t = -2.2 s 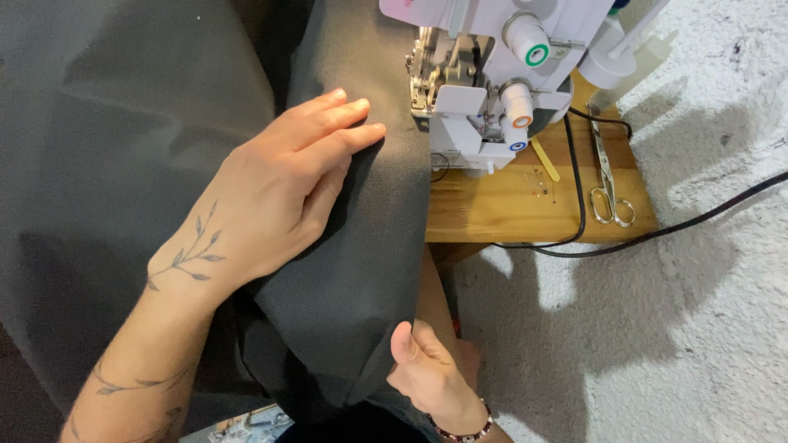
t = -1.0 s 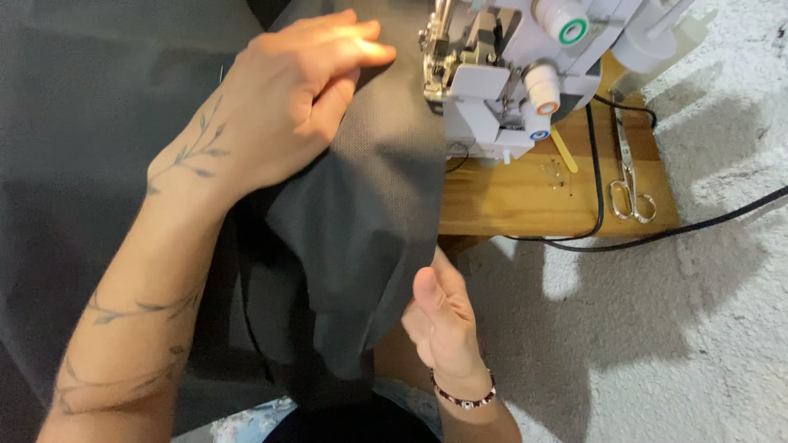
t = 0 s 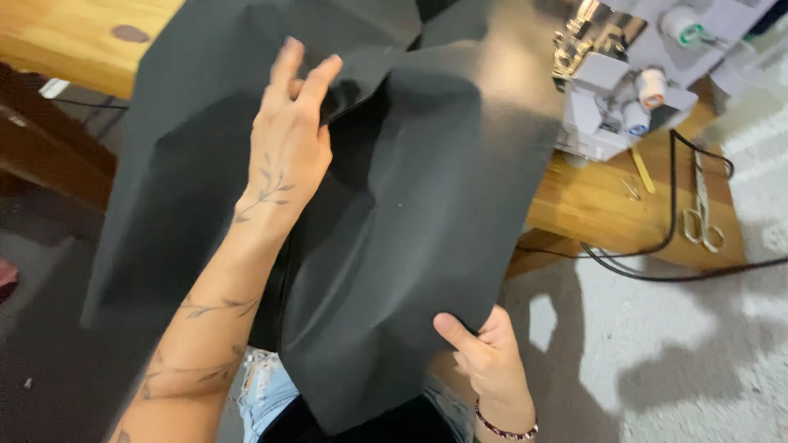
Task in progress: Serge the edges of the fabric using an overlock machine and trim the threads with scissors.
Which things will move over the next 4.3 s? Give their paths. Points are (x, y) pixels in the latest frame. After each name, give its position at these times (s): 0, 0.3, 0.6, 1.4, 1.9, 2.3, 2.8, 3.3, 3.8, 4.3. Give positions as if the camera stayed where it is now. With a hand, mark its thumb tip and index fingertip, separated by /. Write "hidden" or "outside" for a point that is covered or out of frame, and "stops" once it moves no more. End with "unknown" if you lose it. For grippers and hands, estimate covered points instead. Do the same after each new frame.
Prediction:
large black fabric piece: (339, 185) (335, 153) (301, 173) (314, 184) (356, 137) (373, 121) (374, 118) (383, 105) (380, 103) (388, 97)
left hand: (309, 127)/(333, 63) (301, 29)/(334, 18) (315, 98)/(341, 70) (487, 107)/(511, 80) (535, 98)/(544, 78) (529, 100)/(543, 78) (527, 92)/(542, 69) (536, 93)/(547, 73) (533, 106)/(547, 84) (536, 96)/(551, 75)
right hand: (442, 315)/(440, 281) (422, 294)/(422, 266) (420, 295)/(417, 271) (425, 334)/(428, 324) (424, 378)/(487, 398) (425, 369)/(480, 396) (427, 359)/(470, 377) (443, 331)/(428, 339) (451, 306)/(426, 308) (464, 286)/(436, 272)

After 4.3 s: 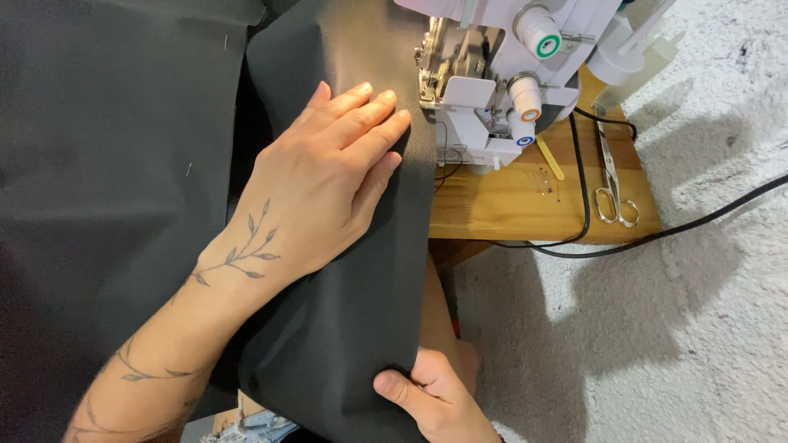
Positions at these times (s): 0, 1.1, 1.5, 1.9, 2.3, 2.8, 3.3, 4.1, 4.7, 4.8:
large black fabric piece: (215, 191) (232, 159) (232, 151) (232, 146) (236, 145) (235, 160) (217, 195) (215, 190) (218, 175) (218, 173)
left hand: (393, 153)/(405, 120) (405, 114)/(408, 79) (398, 153)/(405, 118) (399, 141)/(407, 107) (394, 128)/(405, 92) (421, 301)/(421, 149) (356, 365)/(395, 304) (334, 378)/(379, 334) (327, 361)/(369, 313) (325, 354)/(365, 308)
right hand: (379, 371)/(354, 346) (397, 323)/(371, 300) (396, 309)/(369, 293) (399, 297)/(375, 290) (392, 305)/(386, 319) (385, 352)/(397, 347) (388, 350)/(394, 372) (396, 342)/(361, 321) (396, 320)/(356, 308) (394, 315)/(354, 303)

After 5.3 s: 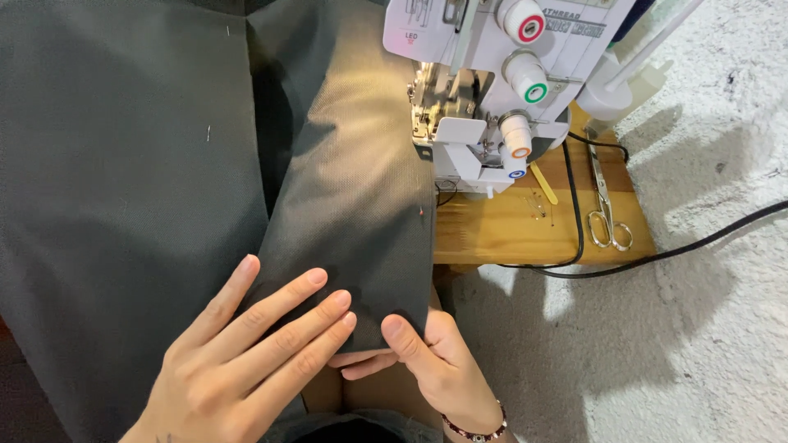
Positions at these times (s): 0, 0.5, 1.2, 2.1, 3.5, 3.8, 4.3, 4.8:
large black fabric piece: (222, 191) (224, 179) (219, 172) (247, 175) (253, 160) (252, 154) (253, 141) (250, 126)
red-headed sewing pin: (420, 198) (420, 198) (411, 174) (540, 199) hidden hidden hidden hidden
left hand: (314, 357)/(349, 321) (315, 320)/(344, 289) (333, 285)/(352, 284) (332, 304)/(348, 302) (330, 262)/(345, 263) (324, 240)/(343, 244) (332, 210)/(343, 219) (326, 179)/(345, 195)
right hand: (388, 321)/(349, 302) (383, 296)/(341, 292) (420, 197)/(418, 170) (542, 210)/(545, 196) (416, 258)/(405, 262) (422, 248)/(403, 252) (423, 229)/(402, 229) (416, 206)/(406, 199)

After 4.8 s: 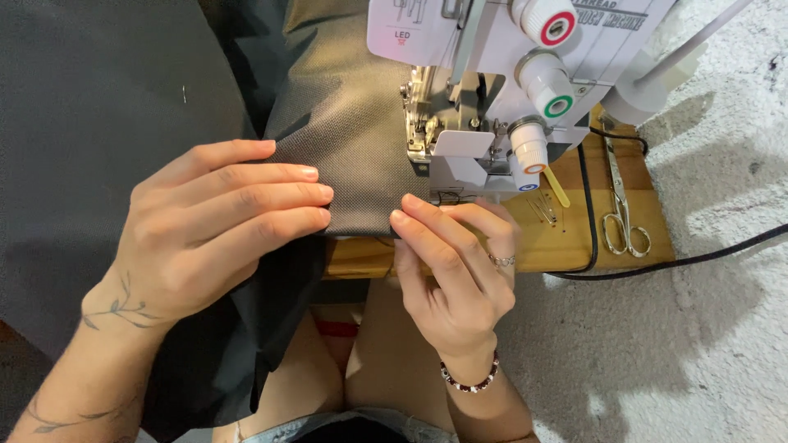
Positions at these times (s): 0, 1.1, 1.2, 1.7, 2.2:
large black fabric piece: (197, 141) (194, 129) (197, 128) (183, 121) (171, 121)
thin black fabric trimming: hidden (417, 248) (417, 248) (423, 251) (401, 300)
left hand: (295, 205)/(322, 218) (337, 158)/(404, 194) (356, 166)/(409, 186) (338, 134)/(400, 164) (347, 97)/(396, 131)
right hand: (408, 224)/(396, 216) (447, 262)/(441, 256) (447, 261)/(441, 256) (438, 261)/(433, 255) (435, 258)/(433, 253)

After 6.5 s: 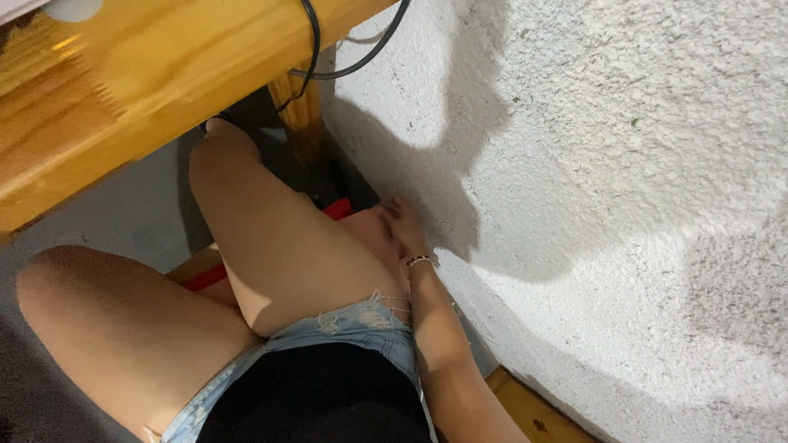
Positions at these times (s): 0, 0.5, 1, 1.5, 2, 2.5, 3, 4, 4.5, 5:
silver metal scissors: hidden hidden outside outside outside outside outside outside outside (11, 139)
right hand: (380, 204)/(385, 196) (400, 232)/(401, 236) (347, 199)/(345, 192) (30, 214)/(5, 228) outside outside (380, 34)/(408, 27) outside outside outside/(73, 284)

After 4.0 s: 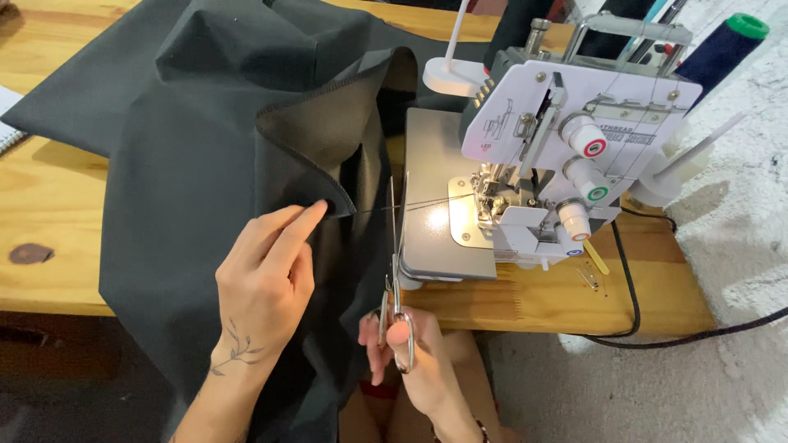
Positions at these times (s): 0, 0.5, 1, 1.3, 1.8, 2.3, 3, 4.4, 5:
large black fabric piece: (240, 185) (253, 151) (286, 163) (327, 185) (290, 214) (263, 256) (183, 271) (64, 375) outside
silver metal scissors: (395, 277) (406, 239) (567, 330) (665, 319) (653, 279) (640, 286) (640, 286) (640, 286) hidden
left hand: (279, 227)/(318, 201) (294, 173)/(332, 147) (295, 185)/(316, 166) (310, 210)/(308, 185) (241, 228)/(237, 230) (195, 314)/(198, 296) (229, 365)/(70, 282) outside outside
right hand: (407, 328)/(374, 351) (416, 291)/(373, 319) (541, 392)/(531, 390) (643, 339)/(674, 392) (654, 292)/(666, 304) (354, 359)/(365, 333) (207, 382)/(179, 361) outside outside

